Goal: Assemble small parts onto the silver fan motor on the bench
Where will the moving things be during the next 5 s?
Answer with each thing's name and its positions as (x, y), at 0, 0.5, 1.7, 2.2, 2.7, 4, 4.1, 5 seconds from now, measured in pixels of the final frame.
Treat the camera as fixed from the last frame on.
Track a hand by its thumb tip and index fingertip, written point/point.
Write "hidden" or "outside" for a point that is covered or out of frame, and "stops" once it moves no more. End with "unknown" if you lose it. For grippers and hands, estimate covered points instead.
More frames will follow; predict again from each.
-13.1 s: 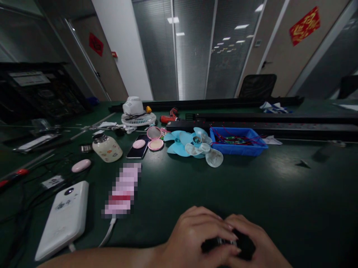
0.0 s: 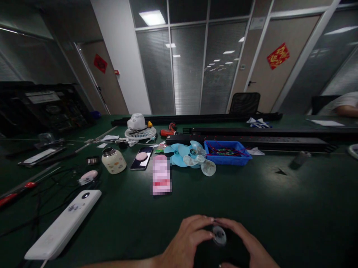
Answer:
silver fan motor: (219, 237) (221, 220) hidden (71, 13) (220, 207) (219, 199) (219, 199) (215, 196)
left hand: outside/(212, 240) (219, 217)/(230, 211) unknown
right hand: (225, 263)/(216, 224) (216, 228)/(219, 219) unknown

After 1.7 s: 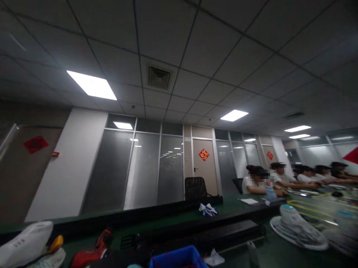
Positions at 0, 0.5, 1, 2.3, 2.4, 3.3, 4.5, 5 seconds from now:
silver fan motor: (0, 0) (35, 155) outside outside outside outside outside outside

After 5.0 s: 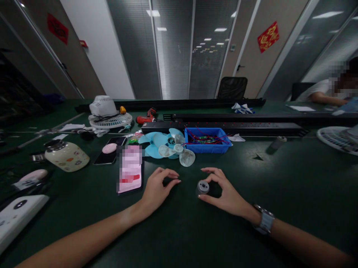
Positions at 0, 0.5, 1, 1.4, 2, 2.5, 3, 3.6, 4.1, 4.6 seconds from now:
silver fan motor: (203, 188) (196, 185) (196, 184) (195, 186) (199, 188) stops
left hand: (177, 180)/(178, 176) (195, 179)/(191, 178) (198, 183)/(201, 174) (202, 181)/(192, 177) (203, 186)/(194, 177) (184, 174)/(179, 169) (177, 179)/(176, 171) (197, 180)/(191, 177) (200, 188)/(203, 171) (199, 186)/(207, 176)
right hand: (200, 197)/(203, 186) (190, 193)/(192, 184) (192, 192)/(195, 185) (192, 193)/(193, 184) (194, 198)/(200, 187) (194, 199)/(199, 187) stops

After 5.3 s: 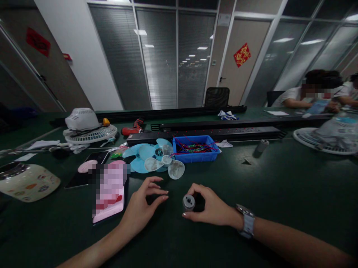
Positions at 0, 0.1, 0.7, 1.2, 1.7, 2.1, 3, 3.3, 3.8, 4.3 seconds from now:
left hand: (167, 195)/(163, 181) (165, 200)/(164, 186) (191, 202)/(191, 194) (190, 201)/(193, 196) (188, 201)/(192, 190) (191, 202)/(195, 189) (158, 205)/(159, 194) (180, 197)/(180, 191) (188, 203)/(195, 183) (193, 201)/(192, 188)

